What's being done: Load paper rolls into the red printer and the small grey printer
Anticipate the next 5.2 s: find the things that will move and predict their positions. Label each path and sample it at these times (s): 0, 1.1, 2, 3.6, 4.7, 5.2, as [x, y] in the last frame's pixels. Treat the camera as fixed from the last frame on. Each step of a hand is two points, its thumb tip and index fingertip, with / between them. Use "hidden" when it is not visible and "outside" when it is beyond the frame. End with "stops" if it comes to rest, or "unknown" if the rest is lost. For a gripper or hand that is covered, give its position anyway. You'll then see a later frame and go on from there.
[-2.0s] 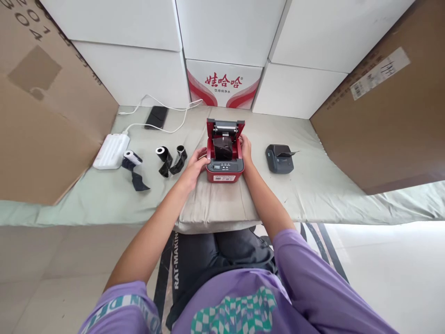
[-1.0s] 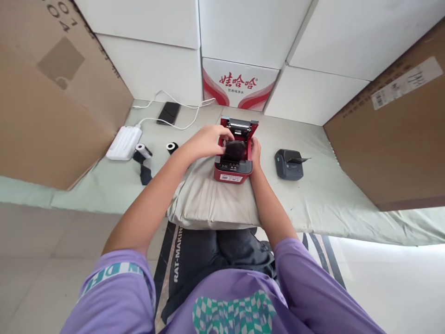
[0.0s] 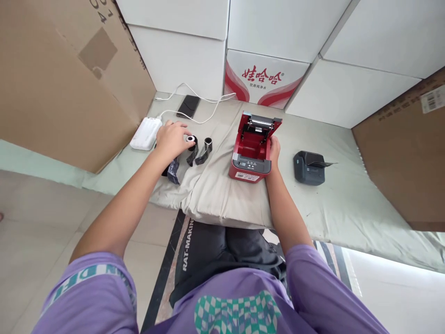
red printer: [252, 152] [246, 156] [245, 158] [251, 157] [251, 157] [310, 120]
black paper roll with white end: [191, 143] [252, 148] [252, 151] [252, 153] hidden hidden
left hand: [193, 144]/[191, 137] [262, 151]/[261, 147] [250, 152]/[254, 151] [245, 171]/[250, 171] [244, 166]/[239, 145] unknown
right hand: [271, 137]/[266, 141] [272, 134]/[265, 138] [271, 135]/[264, 139] [273, 133]/[267, 138] [252, 177]/[265, 149] [311, 136]/[319, 114]

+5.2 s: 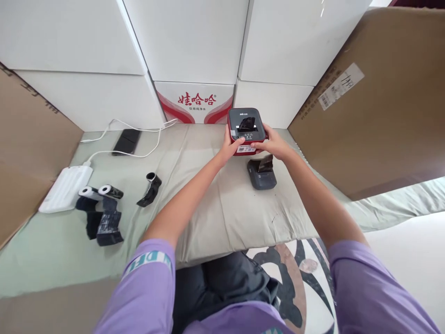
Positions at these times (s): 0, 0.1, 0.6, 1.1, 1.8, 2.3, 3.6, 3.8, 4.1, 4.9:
small grey printer: [261, 173] [261, 173] [261, 173] [221, 177] [205, 185] [204, 186] [205, 181] [204, 181] [204, 182] [202, 172]
white paper roll with grey tail: hidden hidden hidden hidden hidden hidden [204, 176] [204, 175] [204, 176] [126, 162]
right hand: [249, 146]/[252, 125] [254, 141]/[256, 124] [276, 146]/[270, 148] [235, 169]/[228, 162] [212, 179]/[217, 171] [212, 178]/[216, 171] [210, 167]/[208, 163] [207, 175]/[204, 169] [204, 179]/[204, 173] [123, 165]/[127, 163]

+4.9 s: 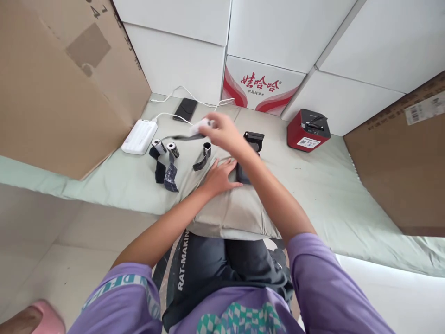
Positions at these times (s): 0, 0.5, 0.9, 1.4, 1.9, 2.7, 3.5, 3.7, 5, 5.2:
red printer: [308, 131] [308, 131] [308, 131] [308, 131] [308, 131] [308, 131] [308, 131] [308, 131] [308, 132] [292, 130]
small grey printer: [250, 156] [252, 160] [250, 167] [249, 165] [249, 165] [250, 167] [249, 165] [248, 164] [317, 173] [317, 173]
thin black paper roll: [207, 150] [204, 156] [251, 131] [251, 157] [248, 161] hidden hidden hidden hidden hidden
white paper roll with grey tail: [202, 126] [187, 150] stops
left hand: [241, 184]/[239, 162] [238, 181]/[238, 167] [240, 183]/[238, 161] [240, 183]/[238, 160] [240, 183]/[238, 160] [239, 184]/[238, 160] [237, 183]/[238, 160] [236, 182]/[237, 159] [306, 124]/[306, 124] [282, 123]/[285, 127]
right hand: [199, 128]/[200, 128] [194, 143]/[196, 140] [245, 138]/[249, 132] [254, 157]/[252, 154] [249, 158]/[248, 155] [258, 161]/[258, 151] [240, 175]/[257, 161] [237, 174]/[261, 160] [318, 133]/[317, 134] [302, 132]/[298, 135]

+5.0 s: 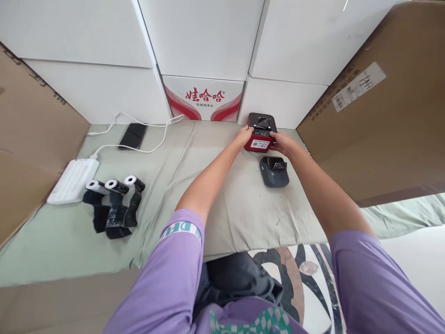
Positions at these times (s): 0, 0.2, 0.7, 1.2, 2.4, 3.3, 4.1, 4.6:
red printer: [261, 134] [244, 136] [195, 182] [198, 182] stops
white paper roll with black tail: [97, 189] [97, 189] [97, 189] [97, 189] [97, 189] [97, 189] [59, 167] [188, 172]
black paper roll with white end: hidden hidden hidden hidden [194, 176] [68, 208] [74, 210] [74, 210]
left hand: [255, 127]/[257, 126] [231, 132]/[236, 135] [178, 186]/[183, 179] [177, 190]/[181, 176] [194, 176]/[196, 172] [77, 206]/[70, 198] [50, 170]/[52, 161] [189, 178]/[181, 168]
right hand: [269, 133]/[268, 135] [252, 136]/[250, 140] [208, 191]/[206, 180] [215, 153]/[209, 153] [216, 152]/[207, 153] [216, 152]/[208, 156] stops

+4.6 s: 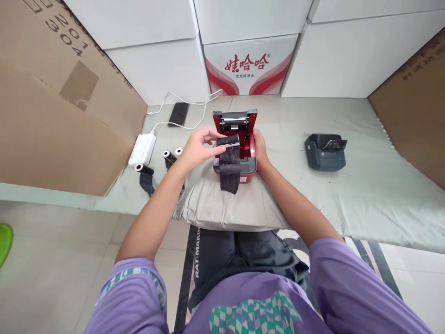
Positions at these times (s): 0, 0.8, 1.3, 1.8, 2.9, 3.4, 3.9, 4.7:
red printer: [236, 153] [235, 152] [237, 155] [237, 154] [311, 98] [320, 105] [314, 108] [314, 108]
small grey printer: [325, 152] [325, 152] [325, 152] [325, 152] [325, 152] [325, 152] [301, 157] [235, 158]
white paper roll with black tail: [228, 144] [235, 153] hidden hidden hidden hidden hidden hidden
left hand: [229, 150]/[222, 141] [226, 127]/[231, 121] [232, 155]/[237, 150] [237, 160]/[234, 156] [312, 119]/[286, 84] unknown
right hand: [255, 124]/[247, 134] [256, 125]/[246, 132] [258, 125]/[246, 132] [258, 125]/[246, 132] [323, 105]/[318, 96] [340, 113]/[336, 105] [323, 145]/[309, 144] [243, 150]/[247, 142]

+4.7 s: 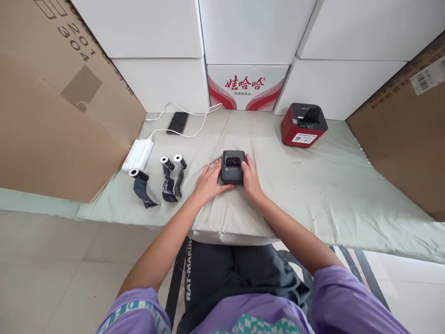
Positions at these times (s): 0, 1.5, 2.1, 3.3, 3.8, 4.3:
thin black paper roll: hidden [233, 159] [227, 138] [191, 164] stops
white paper roll with grey tail: [180, 162] [180, 162] [180, 162] [218, 145] [233, 153] [233, 158]
right hand: [241, 159]/[244, 153] [237, 158]/[236, 156] [227, 140]/[230, 134] [219, 143]/[221, 137] [237, 156]/[237, 150] [244, 143]/[243, 137]

